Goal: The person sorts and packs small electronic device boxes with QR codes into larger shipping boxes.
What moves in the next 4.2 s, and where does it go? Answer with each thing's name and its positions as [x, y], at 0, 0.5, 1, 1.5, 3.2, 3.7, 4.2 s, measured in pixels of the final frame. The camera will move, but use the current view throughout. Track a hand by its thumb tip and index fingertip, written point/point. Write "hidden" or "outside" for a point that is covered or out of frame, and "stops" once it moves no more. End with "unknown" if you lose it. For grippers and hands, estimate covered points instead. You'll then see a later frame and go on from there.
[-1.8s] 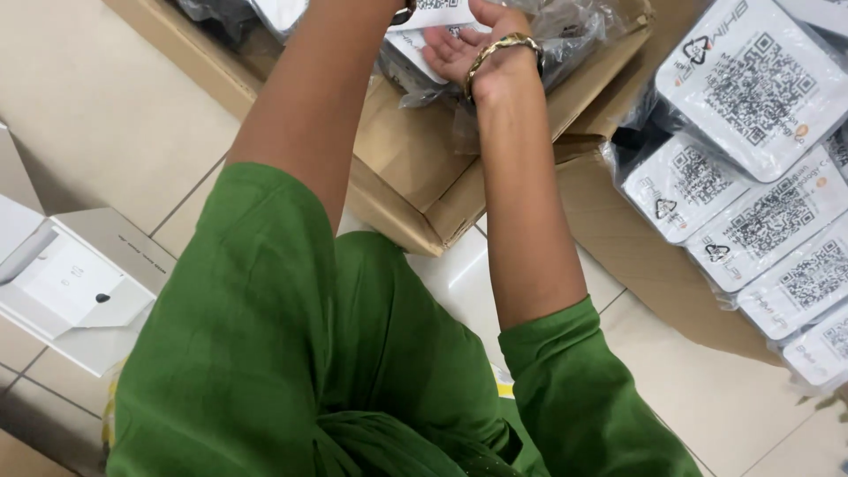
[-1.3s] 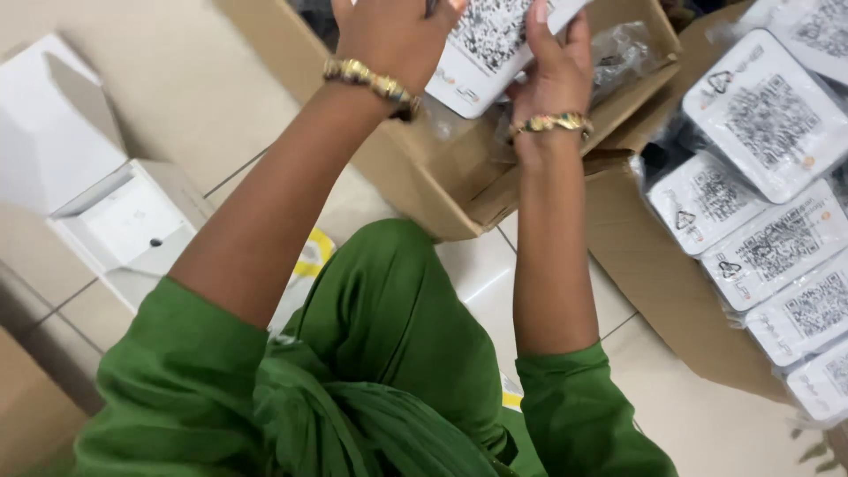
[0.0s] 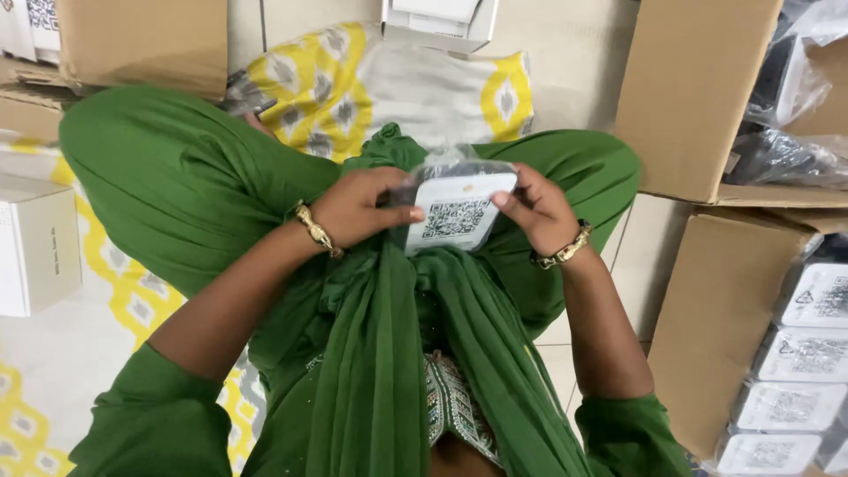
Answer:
plastic-wrapped QR speaker device: [457, 209] outside outside outside outside stops
right hand: [496, 198]/[487, 179] outside outside outside outside outside outside

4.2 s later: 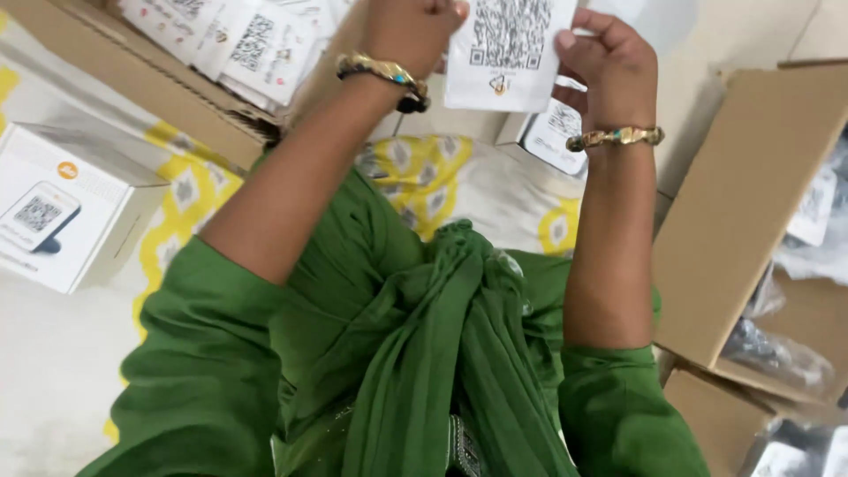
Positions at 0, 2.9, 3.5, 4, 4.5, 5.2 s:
white product box: [541, 138] [553, 113] [571, 117] [565, 119] [565, 115] [583, 102]
QR code card packet: [507, 42] [547, 105] [549, 132] hidden hidden hidden
left hand: [453, 14]/[443, 19] [528, 68]/[520, 64] [527, 83]/[524, 74] [523, 101]/[525, 86] [539, 106]/[568, 58] [544, 53]/[503, 50]

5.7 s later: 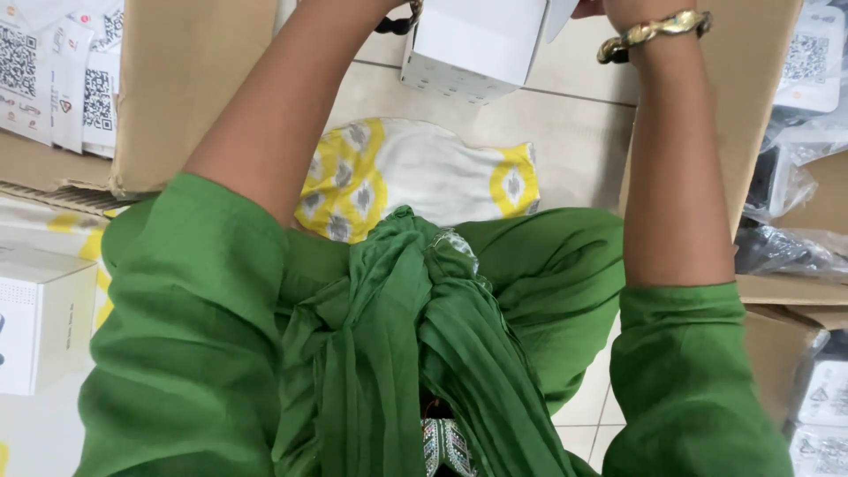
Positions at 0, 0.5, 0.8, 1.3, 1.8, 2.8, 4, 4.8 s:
white product box: [471, 45] [473, 43] [467, 33] outside outside hidden hidden hidden
white product box: hidden hidden hidden [45, 306] [45, 306] [45, 306] [47, 290] [483, 57]

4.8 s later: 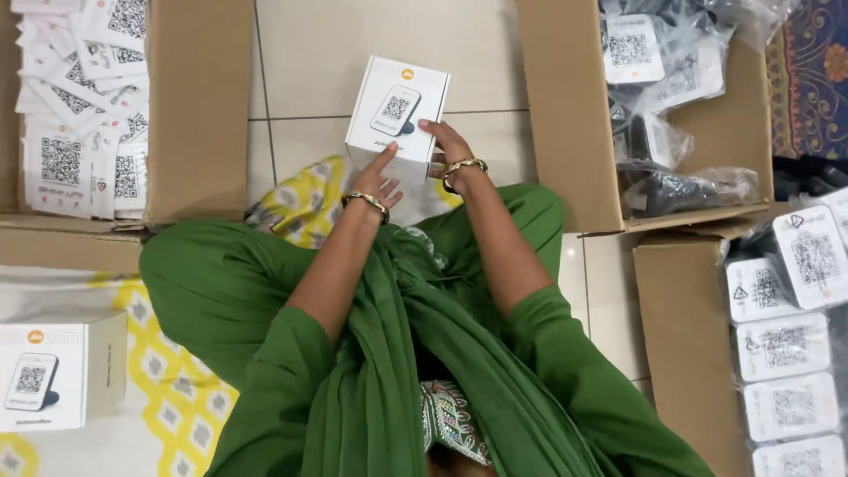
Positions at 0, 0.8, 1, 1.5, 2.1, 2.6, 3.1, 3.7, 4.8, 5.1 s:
white product box: [398, 113] [414, 89] [428, 88] [421, 95] [418, 75] [417, 74] [441, 78] [595, 50] stops
plastic-wrapped QR speaker device: [652, 139] [652, 139] [652, 139] [652, 139] [652, 139] [652, 139] [652, 139] [671, 147] [672, 173] [633, 174]
left hand: [392, 145]/[385, 153] [394, 186]/[397, 177] [401, 172]/[402, 147] [406, 175]/[413, 141] [390, 133]/[375, 86] [385, 153]/[386, 103] [412, 123]/[417, 100] [586, 104]/[594, 76] [690, 141]/[663, 137] [654, 114]/[657, 125]
right hand: [420, 123]/[425, 120] [440, 147]/[437, 159] [454, 137]/[442, 153] [533, 10]/[493, 22] [423, 147]/[421, 120] [418, 135]/[418, 97] [434, 134]/[427, 104] [696, 153]/[671, 168] [669, 180]/[693, 177] [673, 183]/[668, 176]

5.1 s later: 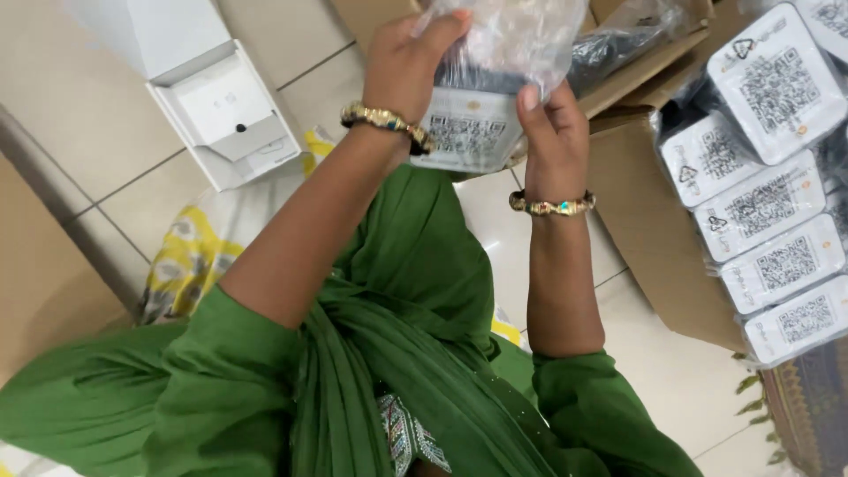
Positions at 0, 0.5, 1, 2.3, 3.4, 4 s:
white product box: [225, 117] [225, 117] hidden [217, 108] [262, 165] [262, 165]
plastic-wrapped QR speaker device: [470, 113] [395, 188] [282, 81] [209, 118] [240, 194] [240, 194]
left hand: [454, 17]/[470, 25] [347, 152]/[368, 141] [249, 51]/[242, 65] [181, 178]/[117, 143] outside outside
right hand: [527, 96]/[523, 80] [457, 146]/[431, 149] [306, 36]/[311, 39] [241, 158]/[209, 107] [36, 347]/outside outside

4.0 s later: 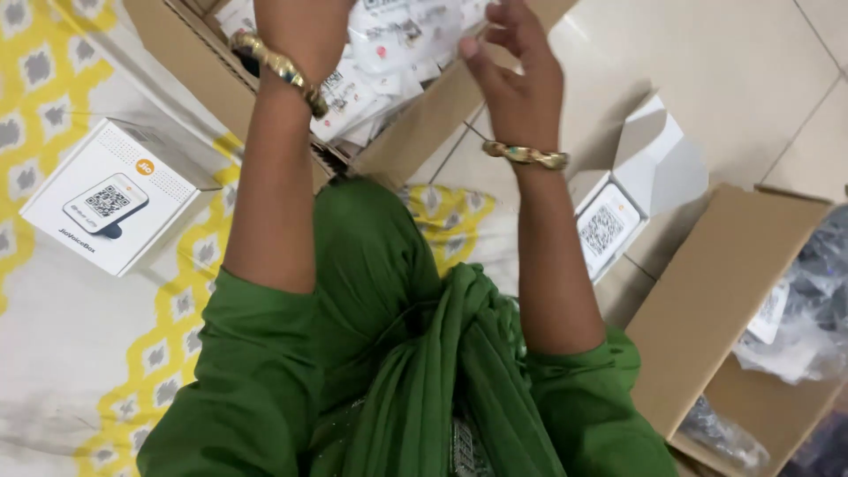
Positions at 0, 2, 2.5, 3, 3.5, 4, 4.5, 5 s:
white product box: [603, 225] [632, 208] [641, 202] [639, 201] [640, 191] [668, 190] [657, 196] [671, 189]
QR code card packet: [404, 27] [635, 204] [631, 216] hidden hidden hidden hidden hidden
left hand: [361, 2]/[351, 15] [636, 180]/[627, 168] [624, 186]/[629, 170] [606, 193]/[640, 159] [608, 181]/[631, 148] [659, 159]/[637, 132] [641, 161]/[632, 155] [632, 171]/[680, 163]

